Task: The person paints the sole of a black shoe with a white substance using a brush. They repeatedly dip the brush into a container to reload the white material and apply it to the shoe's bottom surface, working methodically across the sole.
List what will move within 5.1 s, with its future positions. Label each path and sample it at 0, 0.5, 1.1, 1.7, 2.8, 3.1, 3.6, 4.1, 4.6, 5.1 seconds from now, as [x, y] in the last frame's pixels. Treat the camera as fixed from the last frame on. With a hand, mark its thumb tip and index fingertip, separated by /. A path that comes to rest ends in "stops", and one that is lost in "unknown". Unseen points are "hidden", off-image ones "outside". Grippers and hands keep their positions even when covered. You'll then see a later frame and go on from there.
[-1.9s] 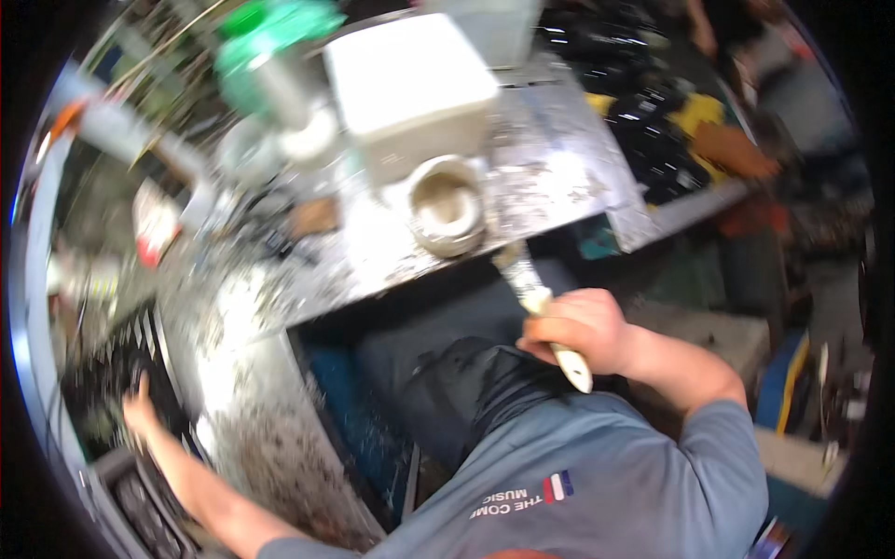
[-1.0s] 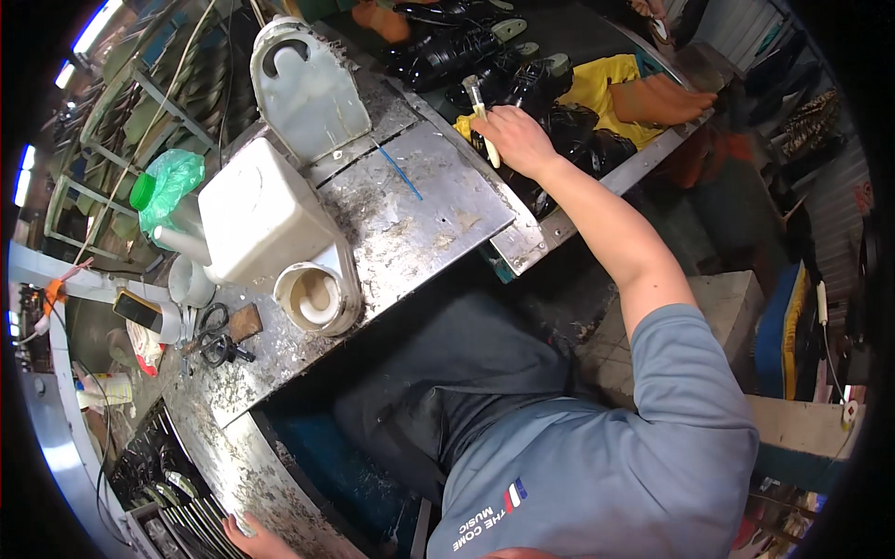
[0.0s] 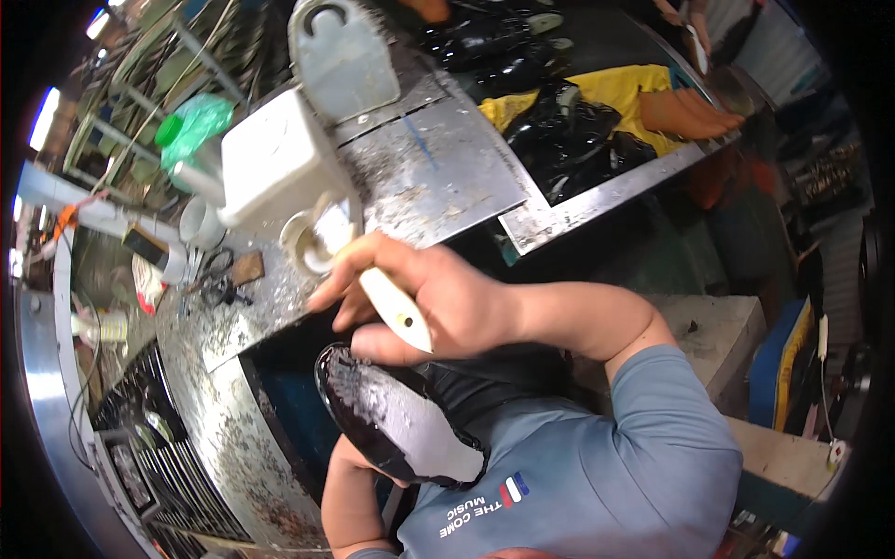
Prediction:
paintbrush with cream handle: [375, 284] [338, 235] [333, 240] [367, 337] [409, 451] [420, 463] [380, 465] [345, 435] [365, 432] [357, 399]
glossy black shoe with white sole: [397, 419] [357, 462] [337, 470] [324, 471] [308, 452] [312, 447] [326, 448] [301, 438] [300, 443] [313, 441]
left hand: [369, 449]/[386, 370] [367, 479]/[377, 418] [388, 513]/[348, 429] [331, 474]/[308, 477] [306, 443]/[295, 438] [309, 434]/[274, 414] [355, 442]/[306, 409] [398, 497]/[362, 436] [343, 484]/[350, 431] [308, 467]/[337, 421]
right hand: [359, 350]/[332, 292] [329, 245]/[330, 232] [322, 248]/[315, 232] [372, 357]/[349, 336] [407, 470]/[381, 458] [419, 478]/[391, 467] [389, 479]/[349, 468] [346, 445]/[310, 439] [361, 438]/[334, 434] [359, 416]/[339, 403]

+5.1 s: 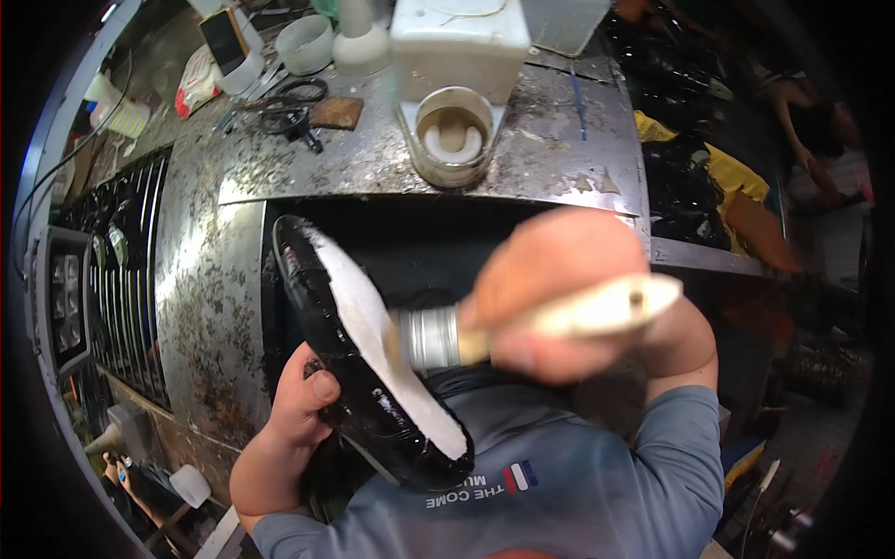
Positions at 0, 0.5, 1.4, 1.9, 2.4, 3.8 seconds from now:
paintbrush with cream handle: [510, 328] [523, 127] [486, 371] [530, 431] [537, 429] [523, 264]
glossy black shoe with white sole: [369, 352] [358, 366] [356, 356] [357, 364] [397, 367] [320, 359]
left hand: [325, 378]/[364, 328] [308, 391]/[348, 336] [312, 381]/[353, 324] [273, 336]/[332, 308] [341, 317]/[411, 292] [272, 388]/[313, 313]
right hand: [494, 349]/[484, 323] [498, 117]/[505, 106] [448, 386]/[438, 365] [500, 445]/[482, 434] [496, 446]/[477, 436] [546, 296]/[499, 261]

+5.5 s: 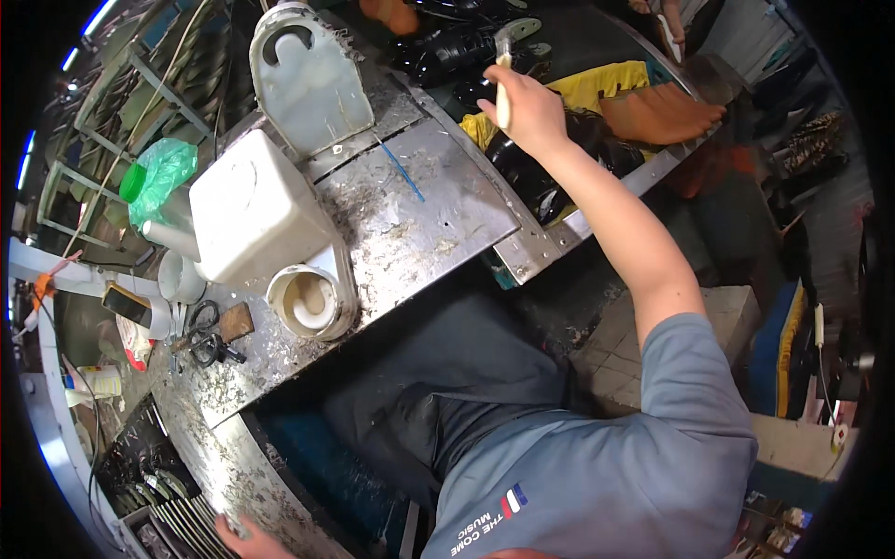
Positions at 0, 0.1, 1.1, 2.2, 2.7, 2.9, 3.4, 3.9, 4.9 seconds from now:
paintbrush with cream handle: [503, 89] [484, 82] outside [356, 280] [319, 284] [336, 291] [349, 312] [384, 444] [448, 515]
glossy black shoe with white sole: [454, 11] [454, 11] [466, 3] [386, 496] [401, 482] [393, 481] [382, 531] [361, 521] [340, 508]
left hand: [233, 515]/[216, 515] [251, 519]/[231, 515] [296, 498]/[282, 491] [402, 533]/[358, 458] [412, 519]/[390, 457] [415, 520]/[376, 458] [363, 506]/[316, 506] [378, 552]/[375, 552] [317, 506]/[308, 504]
right hand: [484, 103]/[485, 79] [474, 100]/[471, 74] outside [333, 323]/[332, 292] [302, 301]/[301, 286] [324, 301]/[321, 288] [351, 335]/[333, 311] [381, 461]/[360, 447] [446, 530]/[419, 526]

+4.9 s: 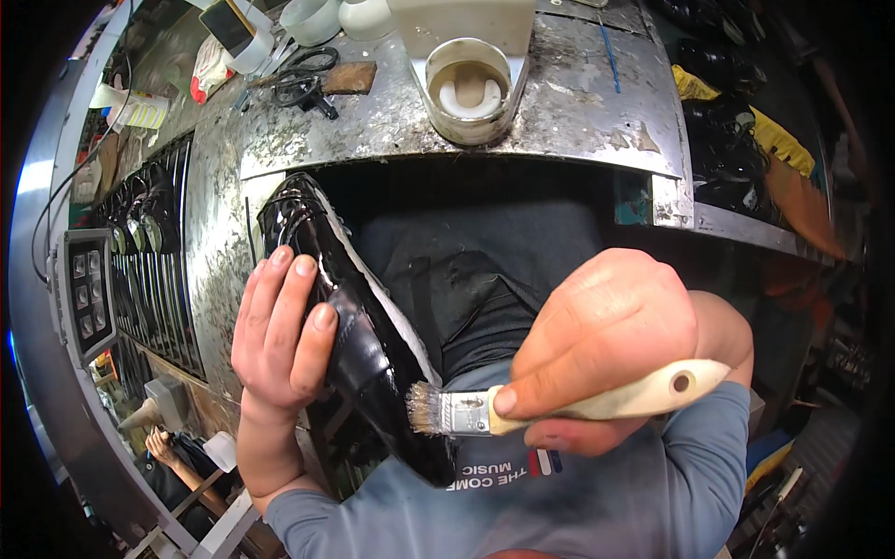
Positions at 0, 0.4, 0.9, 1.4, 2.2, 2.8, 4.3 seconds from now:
paintbrush with cream handle: [552, 404] [558, 427] [534, 438] [521, 368] [523, 367] [532, 63] [537, 387]
glossy black shoe with white sole: [358, 328] [353, 320] [368, 332] [357, 321] [372, 334] [355, 349] [356, 334]
left hand: [326, 312]/[324, 301] [326, 287]/[299, 259] [382, 336]/[342, 274] [403, 430]/[383, 311] [326, 378]/[374, 309] [298, 367]/[339, 311] [298, 339]/[343, 299]
right hand: [525, 425]/[507, 403] [534, 439]/[518, 427] [524, 446]/[494, 445] [478, 381]/[451, 361] [498, 387]/[486, 369] [504, 62]/[507, 50] [492, 403]/[484, 392]

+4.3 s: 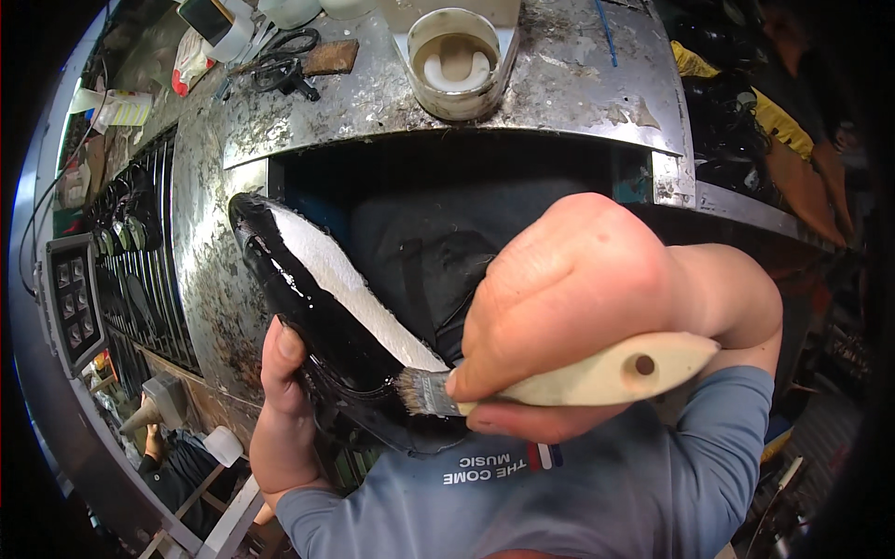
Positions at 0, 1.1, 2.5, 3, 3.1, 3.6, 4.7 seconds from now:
paintbrush with cream handle: [531, 384] [488, 383] [531, 199] [542, 178] [535, 170] [542, 140] [751, 29]
glossy black shoe with white sole: [343, 324] [384, 357] [303, 318] [151, 259] [152, 240] [146, 193] hidden
left hand: [281, 333]/[329, 288] [362, 282]/[439, 240] [252, 343]/[281, 276] [146, 261]/[137, 258] [146, 236]/[130, 245] [157, 200]/[145, 209] [237, 316]/[214, 303]
right hand: [482, 401]/[472, 390] [440, 434]/[407, 430] [561, 230]/[506, 192] [563, 200]/[530, 168] [551, 189]/[524, 162] [539, 158]/[520, 131] [734, 20]/[747, 17]

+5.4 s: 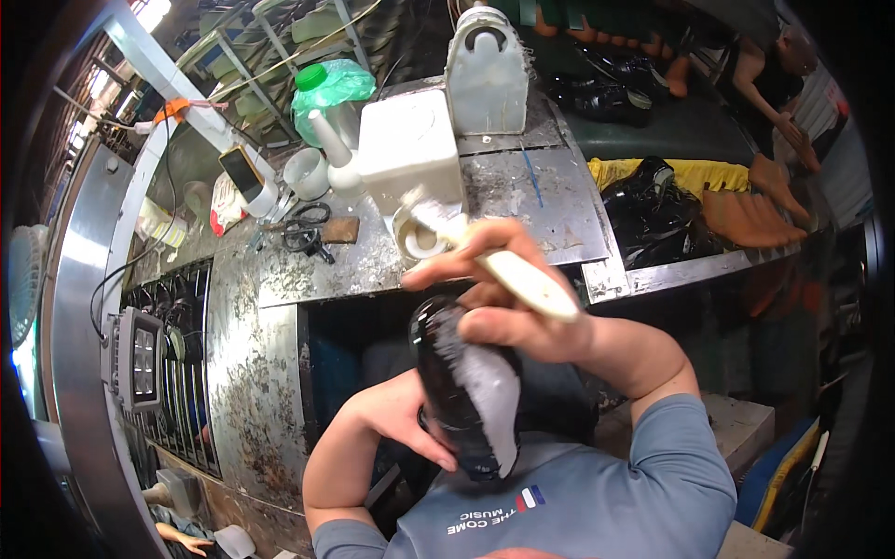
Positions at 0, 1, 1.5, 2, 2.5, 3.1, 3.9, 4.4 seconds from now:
paintbrush with cream handle: [482, 256] [447, 238] [457, 264] [436, 344] [468, 400] [470, 425] [436, 389] [437, 390]
glossy black shoe with white sole: [467, 389] [363, 447] [375, 436] [375, 433] [360, 420] [353, 418] [365, 413] [373, 415]
left hand: [445, 474]/[491, 388] [426, 463]/[385, 409] [359, 442]/[357, 428] [379, 478]/[392, 458] [336, 426]/[344, 405] [336, 400]/[298, 360] [413, 478]/[392, 419] [377, 464]/[398, 421]
right hand: [467, 328]/[466, 245] [441, 243]/[436, 230] [449, 279]/[437, 253] [420, 362]/[408, 343] [452, 420]/[435, 402] [462, 447]/[442, 426] [422, 400]/[395, 390] [428, 398]/[405, 388]

